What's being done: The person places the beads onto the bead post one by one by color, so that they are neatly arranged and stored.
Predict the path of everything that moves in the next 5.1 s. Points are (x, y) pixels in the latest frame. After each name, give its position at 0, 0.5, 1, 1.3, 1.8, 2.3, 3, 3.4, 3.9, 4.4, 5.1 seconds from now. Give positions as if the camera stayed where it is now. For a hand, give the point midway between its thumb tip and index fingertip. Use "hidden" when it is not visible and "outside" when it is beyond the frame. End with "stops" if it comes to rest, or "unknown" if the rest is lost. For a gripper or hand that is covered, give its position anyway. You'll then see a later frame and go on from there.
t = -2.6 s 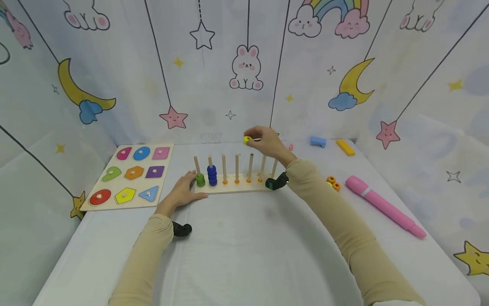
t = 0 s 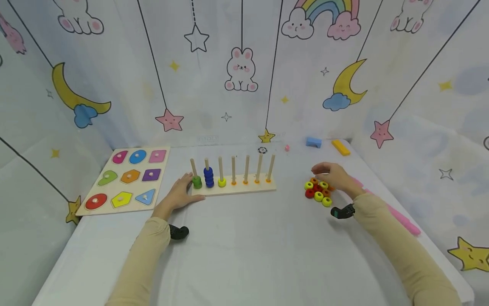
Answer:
yellow bead: (309, 185) (309, 185) (306, 185) (301, 176) (267, 142) (223, 153) (222, 179) stops
right hand: (316, 174) (310, 181) (307, 182) (301, 172) (268, 140) (222, 149) (221, 149) (243, 143) (297, 154) (327, 183) (321, 196)

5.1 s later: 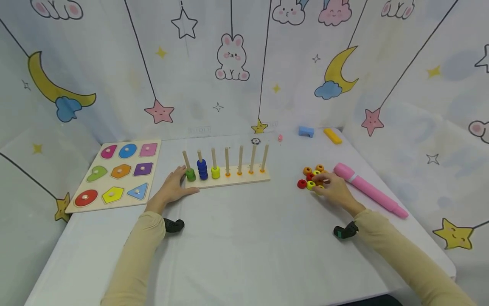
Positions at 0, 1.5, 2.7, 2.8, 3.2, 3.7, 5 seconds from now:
yellow bead: (311, 184) (255, 132) (215, 167) stops
right hand: (314, 185) (258, 132) (212, 144) (214, 143) (240, 134) (298, 152) (320, 188)

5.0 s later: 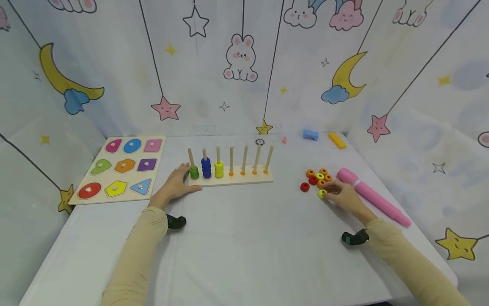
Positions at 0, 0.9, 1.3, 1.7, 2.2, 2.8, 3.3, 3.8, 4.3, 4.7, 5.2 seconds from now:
yellow bead: (322, 194) (278, 140) (230, 137) (217, 145) (219, 161) stops
yellow bead: (320, 177) (320, 177) (320, 177) (320, 177) (320, 177) (320, 177) (320, 177) (320, 177) (319, 175) (319, 176) (316, 166)
right hand: (324, 192) (281, 139) (231, 136) (217, 143) (217, 143) (245, 132) (304, 144) (322, 166) (322, 174) (321, 175) (319, 163)

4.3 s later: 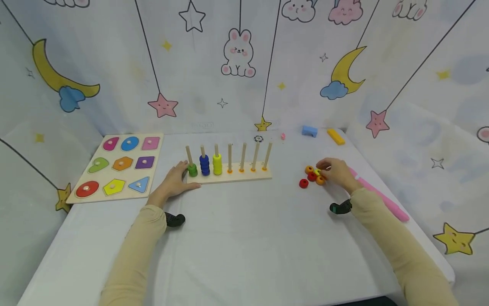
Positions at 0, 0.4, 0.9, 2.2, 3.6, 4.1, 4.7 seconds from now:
yellow bead: (318, 172) (318, 173) (315, 162) (214, 143) (217, 153) stops
right hand: (321, 170) (320, 172) (318, 160) (214, 141) (299, 138) (309, 162) (306, 167)

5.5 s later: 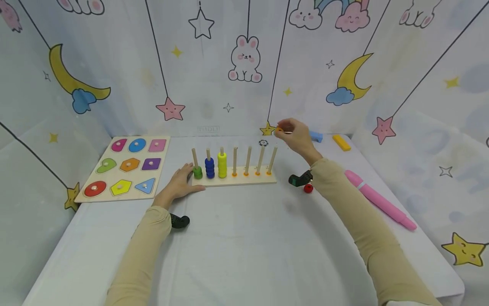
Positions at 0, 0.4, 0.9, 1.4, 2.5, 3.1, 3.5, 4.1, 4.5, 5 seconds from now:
orange bead: (278, 130) (235, 145) (234, 173) stops
orange bead: (327, 174) (327, 174) (327, 174) (327, 174) (327, 174) (327, 173) (324, 167) (265, 132) (236, 146) (234, 168)
right hand: (278, 130) (237, 141) (233, 144) (243, 138) (329, 159) (326, 171) (324, 163) (265, 130) (236, 143) (234, 146)

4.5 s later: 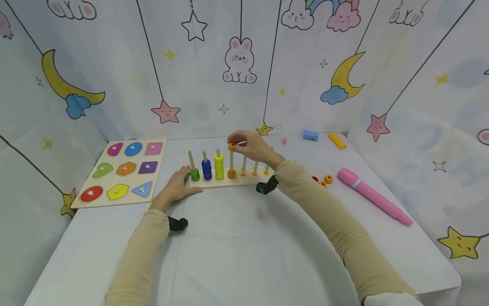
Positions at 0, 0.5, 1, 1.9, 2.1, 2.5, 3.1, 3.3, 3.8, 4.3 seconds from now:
orange bead: (231, 147) (231, 169) stops
orange bead: (329, 179) (329, 179) (329, 179) (329, 179) (329, 179) (326, 180) (324, 172) (311, 159) (262, 133) (231, 146)
right hand: (231, 144) (229, 146) (242, 138) (325, 174) (328, 176) (330, 178) (326, 170) (313, 157) (265, 131) (231, 143)

